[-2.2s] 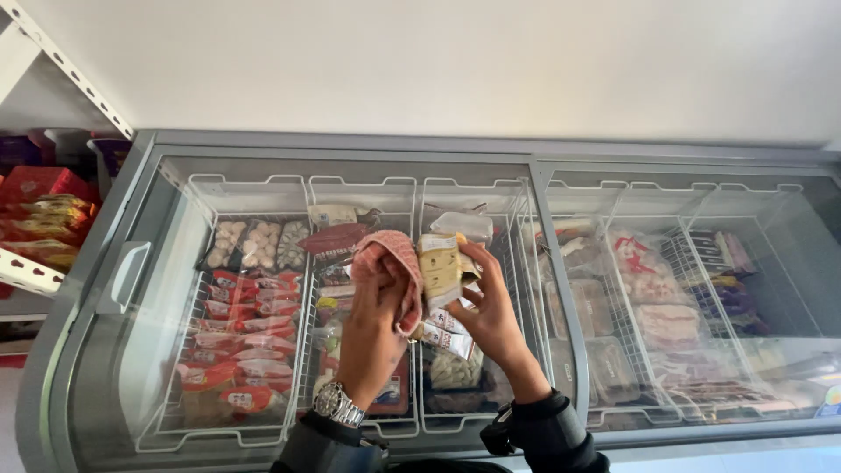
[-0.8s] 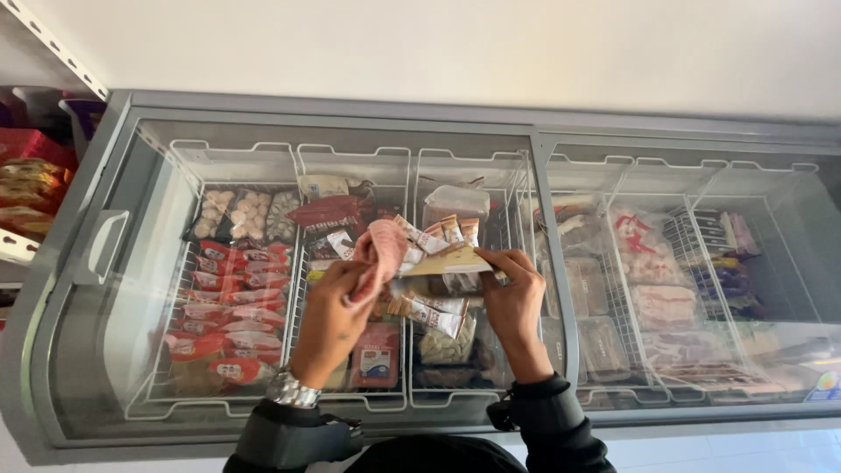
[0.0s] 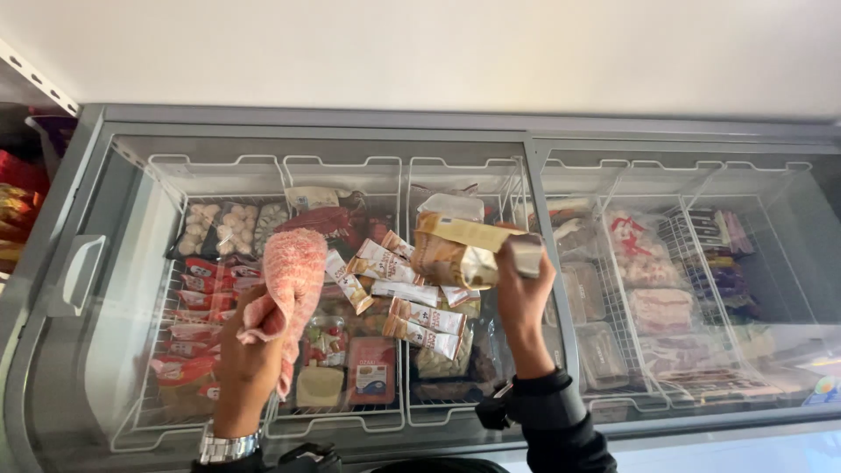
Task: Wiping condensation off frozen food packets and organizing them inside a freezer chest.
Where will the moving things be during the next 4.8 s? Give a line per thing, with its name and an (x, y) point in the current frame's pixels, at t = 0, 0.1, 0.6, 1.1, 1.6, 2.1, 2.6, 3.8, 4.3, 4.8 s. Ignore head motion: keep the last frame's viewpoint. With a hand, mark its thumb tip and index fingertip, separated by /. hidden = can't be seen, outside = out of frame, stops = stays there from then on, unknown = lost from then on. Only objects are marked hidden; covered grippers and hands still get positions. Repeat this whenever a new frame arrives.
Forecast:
pink cloth: (292, 289) (294, 288) (293, 267) (344, 290) (298, 319) (188, 391) (168, 325) (217, 359) (230, 363) (208, 374)
yellow foil pouch: (463, 250) (435, 259) (347, 279) (376, 343) (361, 320) (324, 361) (258, 302) (300, 371) (310, 403) (295, 294)
left hand: (283, 312)/(283, 292) (284, 307)/(286, 293) (335, 307)/(290, 267) (335, 330)/(327, 295) (303, 381)/(293, 329) (189, 394)/(176, 396) (172, 378)/(174, 338) (231, 387)/(207, 347) (236, 396)/(224, 352) (210, 368)/(201, 317)
right hand: (505, 248)/(503, 236) (476, 253)/(478, 248) (367, 328)/(360, 309) (378, 337)/(396, 283) (395, 297)/(396, 298) (313, 328)/(307, 323) (275, 329)/(292, 297) (347, 342)/(371, 309) (333, 352)/(336, 336) (342, 302)/(344, 292)

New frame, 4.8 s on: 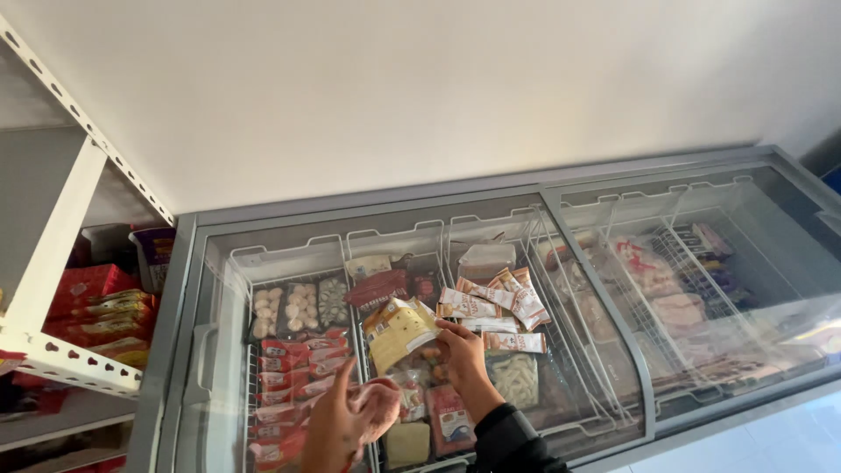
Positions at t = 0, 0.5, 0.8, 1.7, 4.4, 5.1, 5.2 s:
pink cloth: (376, 405) (378, 386) (351, 402) (362, 411) (308, 415) stops
yellow foil pouch: (399, 332) (392, 341) (403, 337) (381, 336) (365, 347) stops
left hand: (377, 399)/(356, 359) (368, 380)/(364, 377) (345, 399)/(336, 383) (352, 402)/(341, 382) unknown
right hand: (442, 331)/(439, 323) (436, 362)/(428, 356) (443, 365)/(444, 352) (415, 322)/(423, 322) (662, 425)/(659, 420) (667, 448)/(659, 441) (683, 451)/(674, 444)

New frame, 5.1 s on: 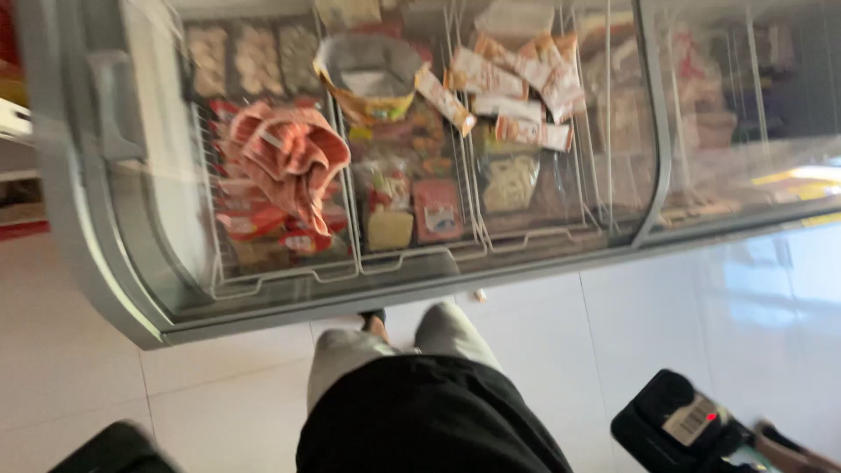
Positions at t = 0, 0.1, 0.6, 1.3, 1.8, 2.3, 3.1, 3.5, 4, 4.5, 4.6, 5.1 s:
pink cloth: (286, 155) (286, 155) (286, 155) (286, 155) (286, 155) (286, 155) (286, 155) (286, 155) (286, 155) (286, 155) (286, 155) (282, 128)
white and gold sachet: (478, 294) (478, 294) (478, 294) (478, 294) (478, 294) (478, 294) (426, 268) (440, 270) (478, 271) (500, 214) (487, 199) (427, 136)
right hand: (749, 257)/(741, 249) (767, 263)/(757, 255) (600, 304)/(596, 297) (553, 367)/(546, 363) (484, 354)/(481, 348) (454, 297)/(457, 289) (435, 292)/(449, 273) (430, 284)/(424, 287) (484, 282)/(477, 278) (500, 234)/(494, 224) (486, 221)/(474, 213) (446, 142)/(425, 158)

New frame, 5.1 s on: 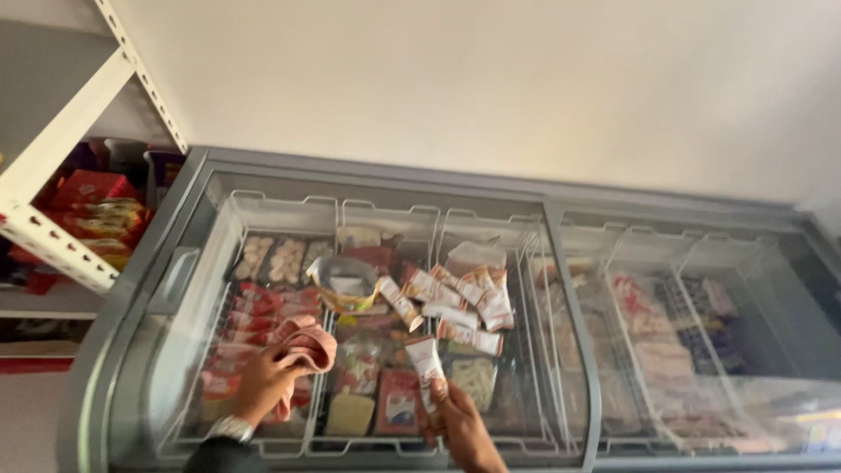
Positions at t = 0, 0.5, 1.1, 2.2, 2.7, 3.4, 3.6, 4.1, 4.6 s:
pink cloth: (304, 352) (396, 306) (389, 254) (406, 280) (244, 192) (430, 309) (410, 312) (277, 255) (373, 284)
white and gold sachet: (427, 371) (416, 282) (426, 279) (450, 290) (434, 294) (487, 276) (476, 284) (450, 274) (399, 272)
left hand: (308, 357)/(303, 342) (409, 335)/(404, 294) (405, 243)/(406, 248) (435, 281)/(426, 261) (288, 183)/(271, 171) (457, 316)/(440, 276) (430, 309)/(428, 290) (315, 253)/(298, 238) (402, 287)/(397, 274)
right hand: (443, 381)/(424, 393) (422, 307)/(409, 325) (424, 294)/(419, 305) (433, 295)/(425, 322) (451, 304)/(425, 322) (472, 294)/(455, 269) (456, 296)/(449, 272) (476, 284)/(474, 281) (401, 313)/(415, 307)

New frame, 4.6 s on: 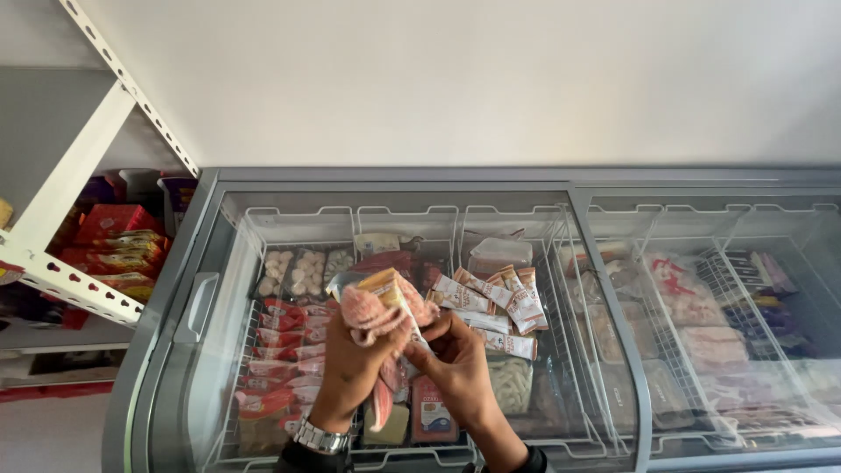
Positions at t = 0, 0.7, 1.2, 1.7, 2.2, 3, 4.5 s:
pink cloth: (381, 315) (335, 328) (282, 304) (282, 304) (282, 304) (282, 304) (350, 321)
white and gold sachet: (401, 309) (423, 312) (385, 339) (381, 297) (375, 312) (368, 304) hidden
white and gold sachet: (410, 300) (410, 300) (410, 300) (410, 300) (427, 303) (460, 307) (362, 331)
left hand: (407, 322)/(401, 308) (350, 326)/(339, 310) (363, 355)/(352, 324) (373, 308)/(371, 296) (375, 326)/(369, 307) (418, 331)/(420, 318) (366, 321)/(366, 308)
right hand: (408, 347)/(422, 340) (434, 338)/(441, 327) (403, 350)/(399, 329) (401, 307)/(402, 275) (430, 313)/(429, 290) (455, 334)/(466, 304) (381, 366)/(382, 350)

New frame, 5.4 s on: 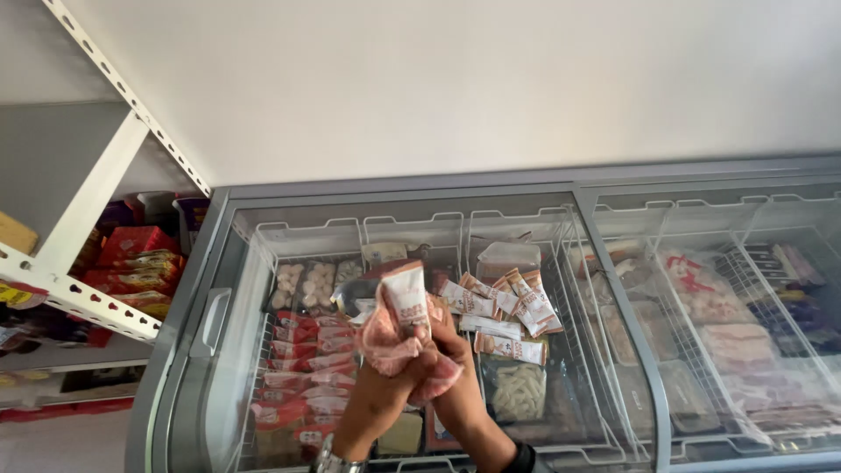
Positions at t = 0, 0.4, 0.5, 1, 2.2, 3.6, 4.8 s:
pink cloth: (401, 344) (387, 332) (389, 337) (356, 335) (324, 329) (321, 357) (291, 369)
white and gold sachet: (410, 302) (425, 307) (428, 311) (445, 310) (374, 329) (373, 336) (373, 336)
white and gold sachet: (467, 300) (467, 300) (467, 300) (467, 300) (467, 300) (415, 356) (210, 383)
left hand: (399, 353)/(400, 338) (409, 344)/(416, 352) (411, 346)/(419, 350) (377, 347)/(376, 324) (359, 332)/(361, 316) (321, 395)/(322, 369) (295, 385)/(295, 378)
right hand: (423, 331)/(404, 321) (437, 332)/(419, 316) (437, 333)/(419, 315) (454, 317)/(444, 317) (377, 334)/(371, 317) (426, 377)/(435, 354) (287, 395)/(289, 382)

